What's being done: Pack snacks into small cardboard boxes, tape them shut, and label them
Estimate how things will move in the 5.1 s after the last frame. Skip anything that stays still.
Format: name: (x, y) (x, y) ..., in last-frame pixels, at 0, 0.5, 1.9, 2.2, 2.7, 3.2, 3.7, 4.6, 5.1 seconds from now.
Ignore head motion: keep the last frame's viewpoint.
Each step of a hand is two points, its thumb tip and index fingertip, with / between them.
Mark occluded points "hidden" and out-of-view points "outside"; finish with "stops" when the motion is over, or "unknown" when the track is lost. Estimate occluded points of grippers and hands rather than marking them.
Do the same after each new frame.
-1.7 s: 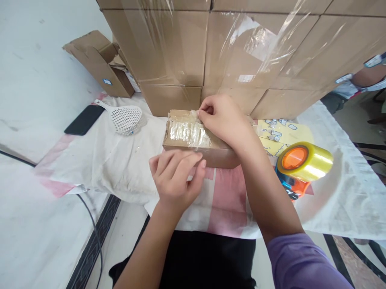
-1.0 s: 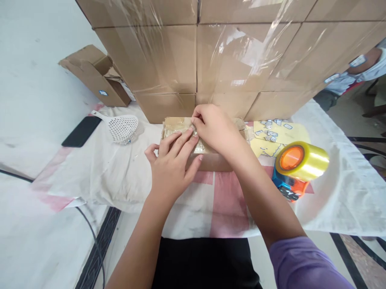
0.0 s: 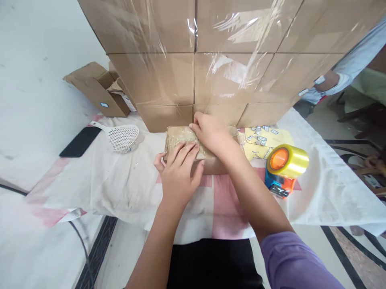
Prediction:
small taped cardboard box: (203, 151) (199, 153) (201, 148) (199, 152) (194, 150) (199, 155) (198, 154) stops
small blue and white label: hidden hidden hidden (274, 148) (237, 152) (238, 159) (237, 157) (234, 154) (229, 151)
left hand: (199, 160)/(202, 147) (197, 159)/(199, 153) (190, 159)/(196, 158) (188, 160)/(194, 157) (176, 158)/(180, 157) (180, 161)/(188, 161) (179, 162)/(185, 158) (183, 164)/(191, 160) (182, 164)/(189, 159)
right hand: (192, 125)/(193, 127) (192, 133)/(193, 132) (287, 121)/(293, 129) (278, 144)/(275, 155) (240, 151)/(239, 162) (241, 158)/(240, 169) (238, 158)/(237, 170) (234, 156)/(230, 156) (228, 168)/(228, 156)

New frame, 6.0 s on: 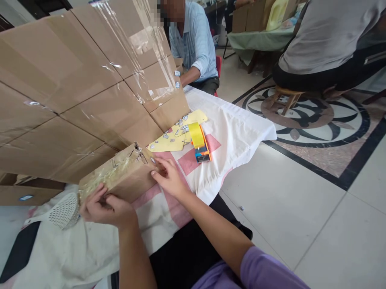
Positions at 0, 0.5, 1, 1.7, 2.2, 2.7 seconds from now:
small taped cardboard box: (118, 178) (113, 183) (113, 184) (105, 187) (102, 191) (101, 194)
small blue and white label: (153, 160) (149, 165) (149, 165) (141, 168) (136, 171) (136, 182)
left hand: (109, 197)/(109, 189) (102, 203)/(101, 199) (105, 201)/(102, 196) (97, 206)/(93, 203) (88, 208)/(84, 209) (79, 214)/(77, 216)
right hand: (150, 173)/(152, 160) (148, 182)/(146, 159) (148, 182)/(157, 155) (137, 193)/(146, 159) (137, 196)/(143, 163) (137, 200)/(144, 162)

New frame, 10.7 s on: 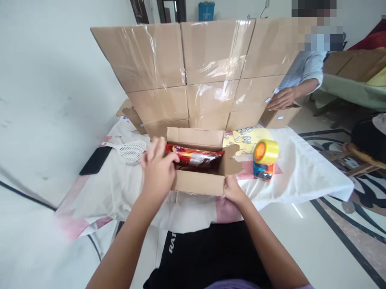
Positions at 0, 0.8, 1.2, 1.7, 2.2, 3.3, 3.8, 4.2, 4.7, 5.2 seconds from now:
orange and blue tape dispenser with yellow roll: (265, 159) (265, 159) (265, 159) (270, 160) (257, 187) (248, 173) (343, 252) (270, 165) (274, 160) (274, 160)
strip of clear tape: hidden hidden hidden hidden hidden (241, 203) (204, 189) (172, 177) (214, 182) (241, 147)
left hand: (171, 161)/(178, 163) (168, 157)/(152, 142) (181, 159)/(178, 144) (202, 172)/(197, 158) (207, 189)/(212, 183) (240, 202)/(237, 214) (185, 192)/(186, 188) (170, 174)/(170, 166) (209, 188)/(219, 177) (207, 161)/(211, 144)
right hand: (211, 186)/(211, 175) (218, 168)/(221, 148) (220, 156)/(223, 137) (284, 153)/(285, 151) (262, 180)/(258, 175) (262, 168)/(251, 166) outside/(326, 213) (277, 155)/(277, 157) (217, 187)/(214, 182) (247, 147)/(244, 146)

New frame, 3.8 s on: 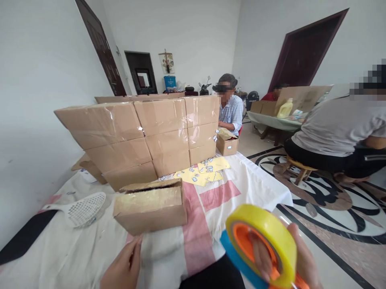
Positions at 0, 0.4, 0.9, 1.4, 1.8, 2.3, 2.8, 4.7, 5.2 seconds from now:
orange and blue tape dispenser with yellow roll: (259, 249) (222, 187) (216, 183) stops
small blue and white label: hidden hidden hidden hidden hidden hidden hidden (216, 129) (201, 151)
strip of clear tape: (160, 230) (122, 227) (160, 218) (177, 180) (173, 175) (169, 182) (169, 184) hidden hidden
left hand: (143, 241)/(147, 237) (119, 223)/(122, 214) (158, 226)/(166, 212) (161, 198)/(164, 181) (170, 205)/(163, 184) (169, 205)/(162, 183) (170, 204)/(172, 192) (167, 207)/(169, 199) (164, 210)/(167, 201)
right hand: (280, 213)/(251, 218) (223, 178)/(226, 179) (162, 223)/(156, 218) (181, 179)/(179, 179) (176, 174)/(172, 174) (171, 184)/(163, 167) (175, 182)/(164, 166) (214, 129)/(215, 130) (199, 151)/(202, 153)

